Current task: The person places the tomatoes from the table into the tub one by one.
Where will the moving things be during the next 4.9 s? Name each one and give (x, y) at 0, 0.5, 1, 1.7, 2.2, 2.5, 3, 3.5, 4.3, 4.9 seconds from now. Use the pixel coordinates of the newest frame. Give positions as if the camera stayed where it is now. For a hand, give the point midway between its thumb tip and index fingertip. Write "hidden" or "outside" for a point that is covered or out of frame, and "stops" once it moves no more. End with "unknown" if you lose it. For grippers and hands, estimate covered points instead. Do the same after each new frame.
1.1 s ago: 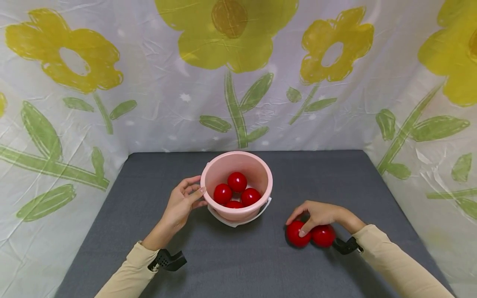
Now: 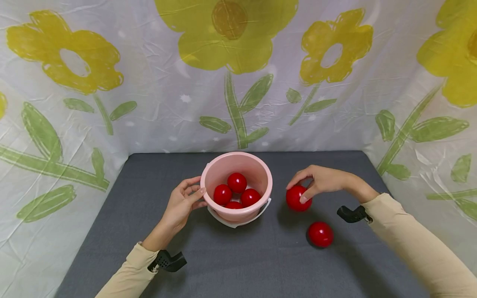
red tomato: (299, 198) (298, 177) (281, 167) (246, 164) (232, 173) (228, 178) (233, 194) stops
right hand: (288, 195) (287, 174) (272, 163) (235, 160) (220, 169) (215, 175) (213, 177) (218, 173) (270, 164) (300, 193)

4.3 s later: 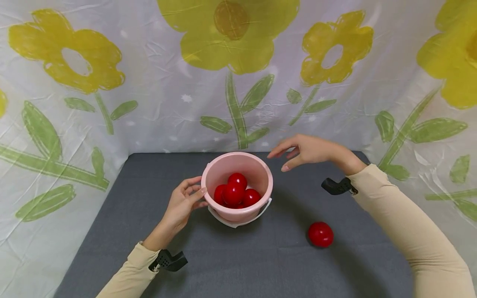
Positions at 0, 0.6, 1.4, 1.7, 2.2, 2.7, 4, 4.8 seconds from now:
red tomato: (320, 234) (320, 234) (320, 234) (321, 234) (318, 225) (306, 198) (256, 164) (252, 182)
right hand: (271, 164) (301, 192) (310, 222) (312, 227) (308, 218) (297, 194) (246, 161) (238, 166)

